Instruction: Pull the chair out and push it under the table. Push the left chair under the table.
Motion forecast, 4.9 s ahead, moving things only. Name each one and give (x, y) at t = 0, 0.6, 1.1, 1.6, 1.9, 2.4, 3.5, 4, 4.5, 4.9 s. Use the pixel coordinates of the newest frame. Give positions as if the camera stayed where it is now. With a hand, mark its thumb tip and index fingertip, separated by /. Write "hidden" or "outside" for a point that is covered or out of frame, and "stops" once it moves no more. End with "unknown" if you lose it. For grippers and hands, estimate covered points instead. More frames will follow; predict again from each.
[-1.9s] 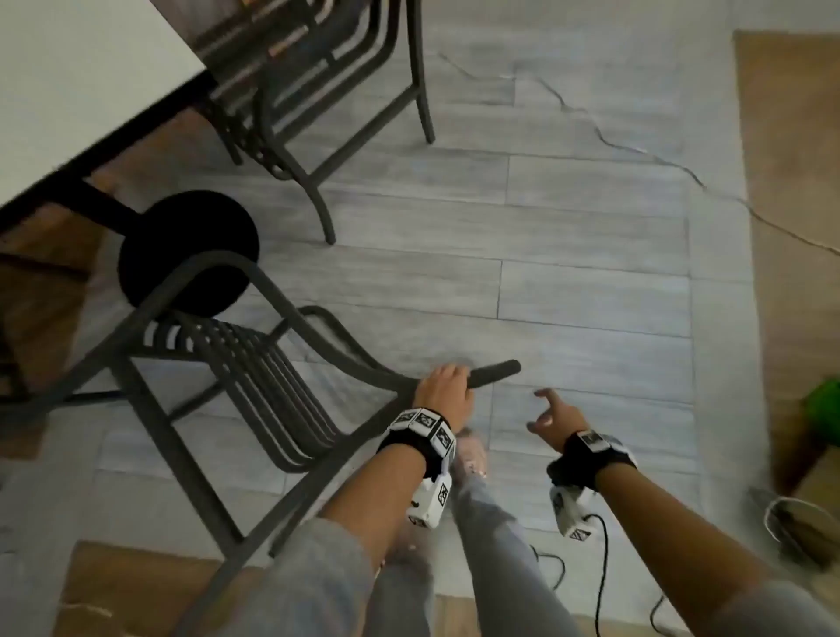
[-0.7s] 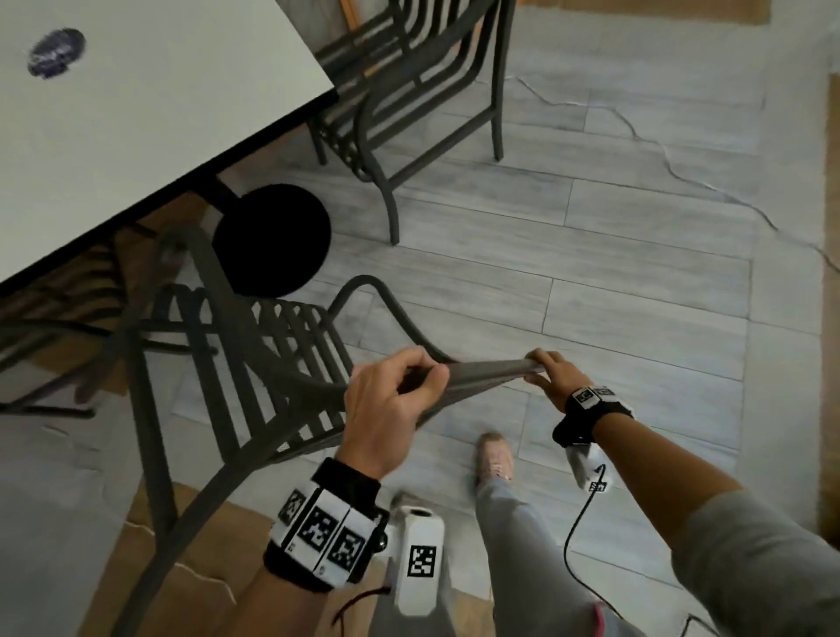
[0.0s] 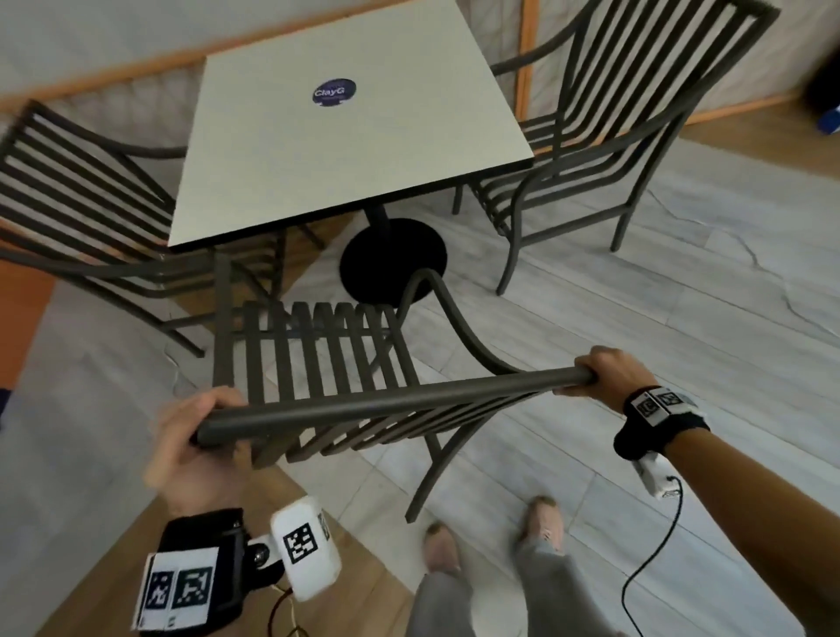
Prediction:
dark slatted metal armchair: (348, 387) (382, 368) (384, 378) (393, 384) (394, 383) (396, 349) (373, 292) (361, 302) stops
dark slatted metal armchair: (138, 236) (138, 236) (138, 236) (138, 236) (138, 236) (138, 236) (138, 236) (138, 236) (138, 236) (128, 221)
left hand: (212, 397)/(230, 407) (176, 418)/(177, 430) (180, 470)/(179, 480) (229, 468)/(241, 478) (304, 496)/(292, 468) (283, 422)/(295, 414) (265, 334)/(268, 331) (38, 362)/(65, 345) (17, 290)/(41, 281) (54, 268)/(74, 250)
right hand: (557, 394)/(583, 388) (545, 384)/(574, 368) (511, 406)/(522, 401) (513, 436)/(517, 414) (445, 441)/(453, 430) (442, 388)/(452, 383) (356, 314)/(358, 307) (109, 322)/(116, 315) (119, 277)/(127, 271) (170, 274)/(161, 250)

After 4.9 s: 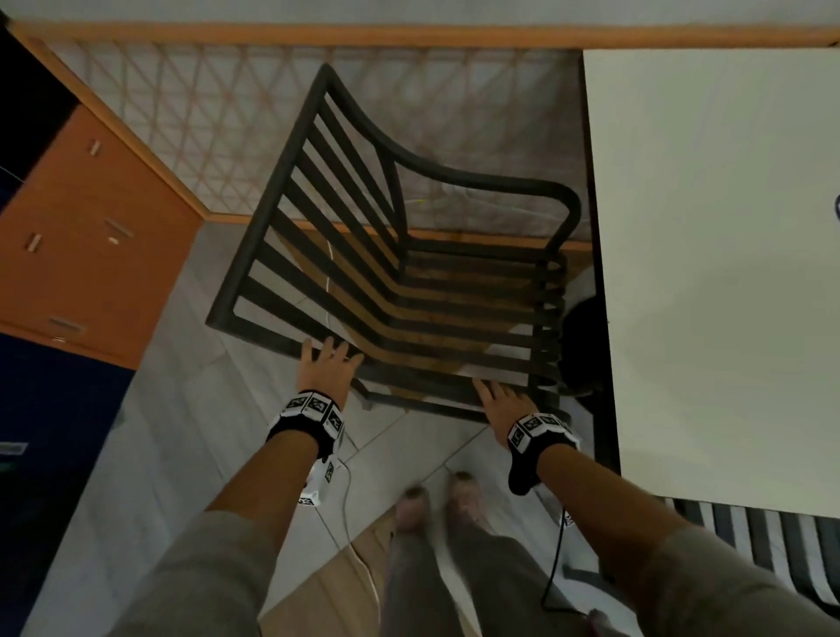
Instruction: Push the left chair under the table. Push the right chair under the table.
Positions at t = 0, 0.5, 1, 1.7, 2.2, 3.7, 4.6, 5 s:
dark slatted metal armchair: (400, 282) (404, 278) (413, 278) (416, 274) (412, 285) hidden hidden hidden
left hand: (339, 382)/(361, 347) (349, 365)/(371, 351) (368, 364)/(389, 346) (367, 365)/(389, 347) (426, 418)/(446, 385) outside outside outside
right hand: (498, 431)/(477, 375) (499, 403)/(490, 373) (521, 389)/(511, 368) (513, 393)/(506, 374) (486, 437)/(478, 406) outside outside outside

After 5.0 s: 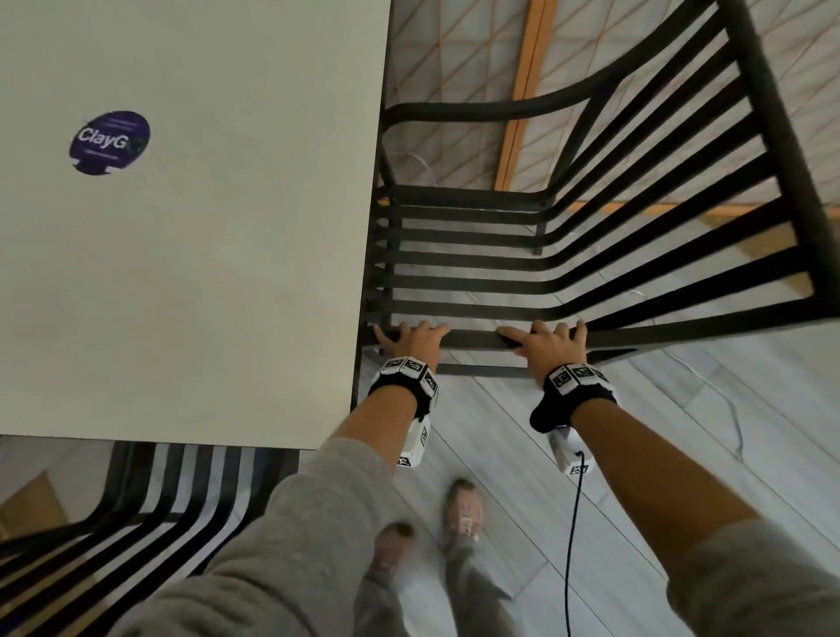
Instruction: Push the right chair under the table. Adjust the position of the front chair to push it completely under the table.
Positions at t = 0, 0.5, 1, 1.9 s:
dark slatted metal armchair: (151, 519) (151, 519) (151, 519) (173, 467)
left hand: (427, 349)/(448, 329) (422, 369)/(444, 335) (339, 547)/(355, 461) outside
right hand: (517, 350)/(500, 323) (513, 361)/(500, 332) (411, 480)/(406, 436) outside

